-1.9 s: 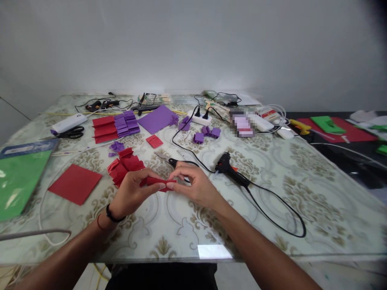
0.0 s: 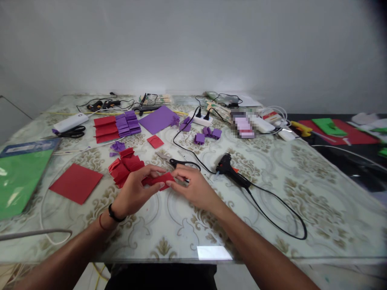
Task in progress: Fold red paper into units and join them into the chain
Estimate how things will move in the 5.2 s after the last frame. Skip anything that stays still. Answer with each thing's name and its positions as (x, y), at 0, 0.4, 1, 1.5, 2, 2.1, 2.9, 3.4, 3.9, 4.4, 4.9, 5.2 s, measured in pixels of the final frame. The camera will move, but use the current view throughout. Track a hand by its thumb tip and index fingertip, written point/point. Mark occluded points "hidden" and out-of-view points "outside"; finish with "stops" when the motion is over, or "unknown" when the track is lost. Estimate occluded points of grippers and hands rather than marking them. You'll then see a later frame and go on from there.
creased red paper piece: (162, 180) (163, 177) (164, 175) (160, 180) (159, 185) (159, 186) (158, 187) (157, 188) (156, 186) (155, 183) (157, 184) (157, 186)
left hand: (163, 182)/(165, 171) (162, 179)/(161, 171) (160, 172)/(159, 164) (156, 177)/(159, 170) (155, 190)/(157, 182) (155, 189)/(156, 184) (154, 189)/(155, 185) (151, 190)/(150, 188) (150, 186)/(148, 185) (149, 183)/(147, 183) (148, 187)/(148, 186) (149, 189)/(148, 188)
right hand: (167, 180)/(170, 185) (167, 179)/(170, 185) (170, 174)/(179, 183) (163, 189)/(161, 175) (161, 195)/(160, 182) (162, 195)/(159, 183) (164, 189)/(159, 183) (163, 191)/(160, 186) (165, 187)/(162, 185) (162, 187)/(164, 172) (162, 186)/(164, 185) (162, 184)/(163, 184)

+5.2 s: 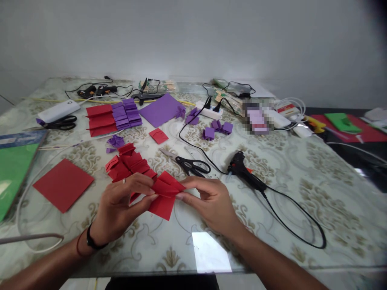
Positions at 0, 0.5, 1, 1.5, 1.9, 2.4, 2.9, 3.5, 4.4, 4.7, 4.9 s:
left hand: (155, 197)/(154, 197) (157, 195)/(153, 194) (156, 196)/(153, 198) (159, 198)/(156, 189) (160, 198)/(163, 198) (160, 193)/(162, 200) (162, 194)/(161, 200) (162, 194)/(160, 199) (169, 210)/(168, 206) (166, 202)/(166, 204) (165, 201)/(166, 206)
right hand: (171, 193)/(172, 192) (175, 192)/(177, 194) (175, 200)/(168, 190) (169, 196)/(165, 196) (169, 197)/(163, 197) (168, 196)/(166, 201) (166, 196)/(170, 207) (167, 190)/(174, 200) (167, 201)/(170, 203) (168, 195)/(171, 203) (168, 194)/(172, 203)

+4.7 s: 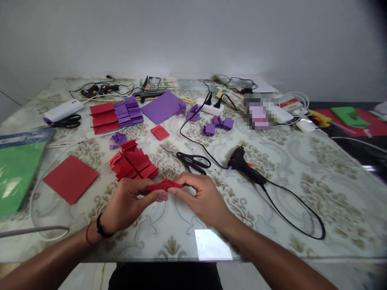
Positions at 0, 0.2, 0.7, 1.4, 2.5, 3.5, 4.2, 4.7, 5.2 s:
creased red paper piece: (165, 185) (165, 186) (167, 187) (167, 191) (168, 188) (169, 186) (175, 198) (167, 189) (163, 186)
left hand: (167, 193)/(167, 195) (166, 192)/(167, 197) (156, 185)/(161, 182) (157, 189)/(159, 181) (165, 197)/(162, 182) (164, 193)/(166, 190) (161, 186)/(164, 186) (159, 183)/(161, 181) (160, 184)/(162, 181)
right hand: (168, 187)/(172, 195) (168, 186)/(173, 194) (175, 186)/(171, 185) (173, 191)/(165, 182) (173, 181)/(176, 187) (175, 178)/(173, 175) (174, 189)/(170, 194) (175, 191)/(164, 180) (171, 184)/(172, 187)

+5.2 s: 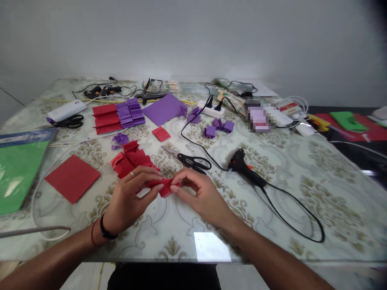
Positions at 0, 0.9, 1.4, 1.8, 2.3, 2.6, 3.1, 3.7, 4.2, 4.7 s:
creased red paper piece: (164, 187) (160, 200) (163, 201) (170, 207) (174, 201) (174, 204) (170, 193) (174, 192) (174, 191) (173, 187)
left hand: (161, 185)/(164, 181) (166, 194)/(168, 189) (166, 200)/(168, 197) (158, 190)/(160, 193) (156, 191)/(165, 192) (156, 193)/(160, 192) (157, 191)/(162, 191) (162, 197)/(167, 194) (162, 198)/(161, 197) (158, 191)/(157, 191)
right hand: (172, 185)/(173, 187) (174, 190)/(168, 195) (171, 199)/(166, 200) (177, 189)/(171, 195) (179, 191)/(169, 191) (182, 187)/(174, 191) (170, 198)/(165, 190) (173, 195)/(171, 193) (175, 194)/(175, 192) (173, 192)/(177, 193)

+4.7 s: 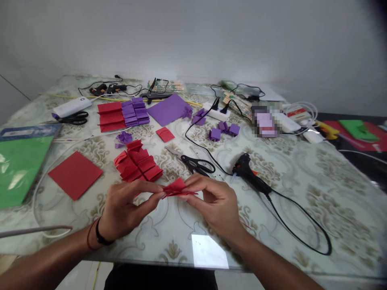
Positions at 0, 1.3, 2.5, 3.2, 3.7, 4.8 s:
creased red paper piece: (178, 189) (173, 203) (170, 212) (170, 211) (169, 208) (171, 198)
left hand: (161, 193)/(161, 193) (160, 198)/(168, 202) (165, 214)/(174, 210) (167, 214)/(175, 208) (163, 212)/(161, 210) (166, 204)/(158, 196)
right hand: (177, 195)/(182, 195) (183, 197)/(182, 197) (179, 204)/(176, 205) (181, 202)/(180, 208) (178, 204)/(179, 207) (173, 201)/(175, 203)

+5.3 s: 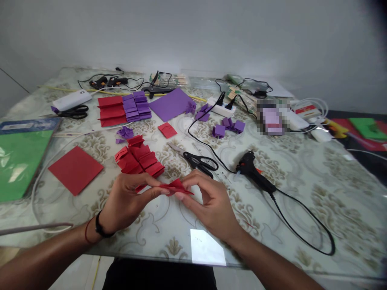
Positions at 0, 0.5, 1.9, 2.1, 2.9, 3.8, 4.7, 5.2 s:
creased red paper piece: (175, 188) (177, 197) (170, 212) (171, 210) (176, 190) (174, 191) (170, 195) (171, 195)
right hand: (176, 190)/(180, 194) (186, 192)/(182, 202) (177, 204)/(173, 214) (180, 200)/(174, 213) (182, 199)/(180, 195) (182, 193)/(174, 191) (173, 195)/(171, 188) (172, 195)/(173, 184)

